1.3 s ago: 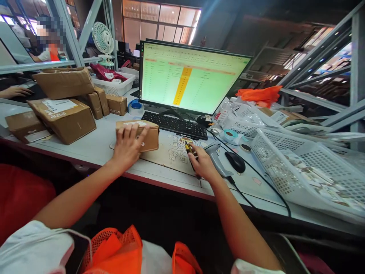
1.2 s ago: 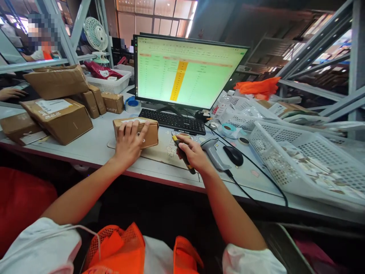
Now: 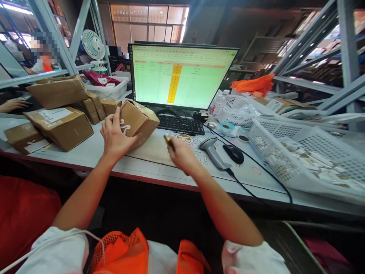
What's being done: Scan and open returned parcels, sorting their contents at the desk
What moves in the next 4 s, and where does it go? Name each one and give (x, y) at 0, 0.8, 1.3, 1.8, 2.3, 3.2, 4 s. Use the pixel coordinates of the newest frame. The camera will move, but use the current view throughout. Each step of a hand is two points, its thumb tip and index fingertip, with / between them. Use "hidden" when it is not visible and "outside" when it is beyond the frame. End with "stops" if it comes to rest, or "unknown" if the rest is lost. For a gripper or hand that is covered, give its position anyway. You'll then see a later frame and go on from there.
small brown cardboard box: (137, 125) (151, 144) (156, 145) (156, 149) (147, 142) stops
black and yellow utility knife: (171, 144) (194, 140) (193, 124) (192, 136) (191, 144) (178, 145) (178, 145)
left hand: (138, 134)/(121, 108) (141, 155)/(133, 136) (141, 156)/(133, 134) (140, 157)/(132, 132) (133, 145)/(122, 121) (150, 142)/(147, 138) (149, 154)/(152, 147)
right hand: (169, 147)/(165, 140) (175, 127)/(181, 137) (186, 129)/(186, 129) (140, 128)/(141, 131) (192, 147)/(192, 144) (154, 115)/(158, 120) (151, 118)/(157, 127)

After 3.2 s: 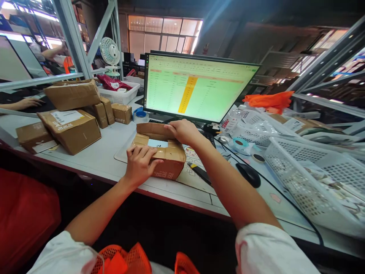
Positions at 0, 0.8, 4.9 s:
left hand: (160, 156)/(157, 151) (159, 171)/(162, 163) unknown

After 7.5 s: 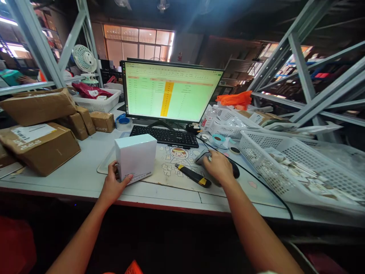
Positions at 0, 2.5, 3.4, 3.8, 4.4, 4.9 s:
grey barcode scanner: (205, 161) (211, 168) (211, 168) (209, 162) (203, 150) (192, 157)
flat brown cardboard box with white label: (39, 106) (39, 106) (50, 107) (137, 189) stops
left hand: (131, 174)/(118, 162) outside (75, 131)/(59, 102) (142, 215)/(155, 206) (120, 210)/(119, 199) (115, 208)/(120, 199)
right hand: (202, 157)/(204, 152) (141, 164)/(137, 160) (141, 164)/(137, 161) (188, 150)/(188, 145) (204, 157)/(210, 165) (196, 164)/(206, 169)

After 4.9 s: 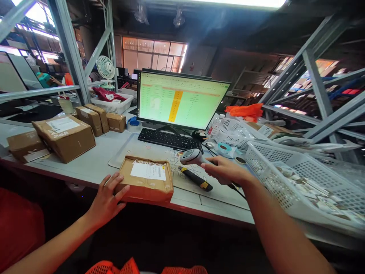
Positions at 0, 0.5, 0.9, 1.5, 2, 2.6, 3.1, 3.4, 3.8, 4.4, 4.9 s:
black and yellow utility knife: (196, 179) (196, 179) (196, 179) (196, 179) (188, 172) (171, 161) (170, 165) (178, 168) (189, 161) (182, 153) (193, 153)
grey barcode scanner: (194, 158) (211, 166) (211, 167) (211, 170) (211, 174) stops
flat brown cardboard box with white label: (145, 180) (142, 159) (143, 158) (143, 158) (135, 147) (147, 153) (148, 153) (148, 150) (145, 154) (147, 158) (147, 157)
left hand: (122, 196)/(128, 186) (134, 166)/(120, 148) (134, 167)/(122, 151) (134, 166)/(123, 151) (128, 161)/(133, 143) (143, 161)/(156, 149) (142, 163)/(157, 149) (141, 163)/(143, 142) (135, 174)/(120, 148) (135, 176)/(126, 154) (134, 177)/(124, 153)
right hand: (198, 164)/(207, 171) (212, 169)/(218, 162) (189, 149)/(188, 146) (186, 144)/(185, 140) (189, 173)/(187, 168) (174, 160)/(169, 149) (172, 168)/(168, 157) (179, 164)/(172, 155) (181, 152)/(178, 150) (182, 150)/(175, 148) (186, 154)/(184, 148)

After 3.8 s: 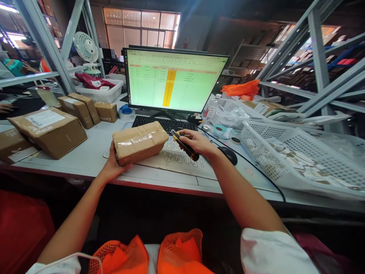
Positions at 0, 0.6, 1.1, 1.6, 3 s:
black and yellow utility knife: (185, 146) (179, 139) (191, 137) hidden (190, 162)
flat brown cardboard box with white label: (140, 142) (143, 147) (142, 146) (135, 152) (141, 144)
left hand: (132, 164)/(114, 139) (132, 165)/(120, 144) (131, 166)/(118, 143) (131, 168)/(119, 142) (132, 159)/(131, 150)
right hand: (177, 138)/(174, 135) (177, 135)/(170, 133) (182, 139)/(179, 133) (124, 144)/(124, 146) (143, 122)/(152, 132)

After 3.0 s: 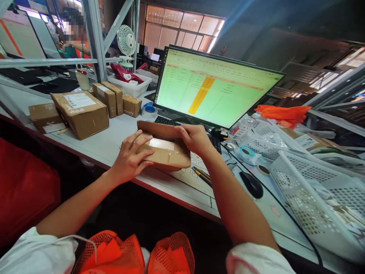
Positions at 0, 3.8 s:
right hand: (172, 126)/(177, 138) (300, 239)/(310, 205)

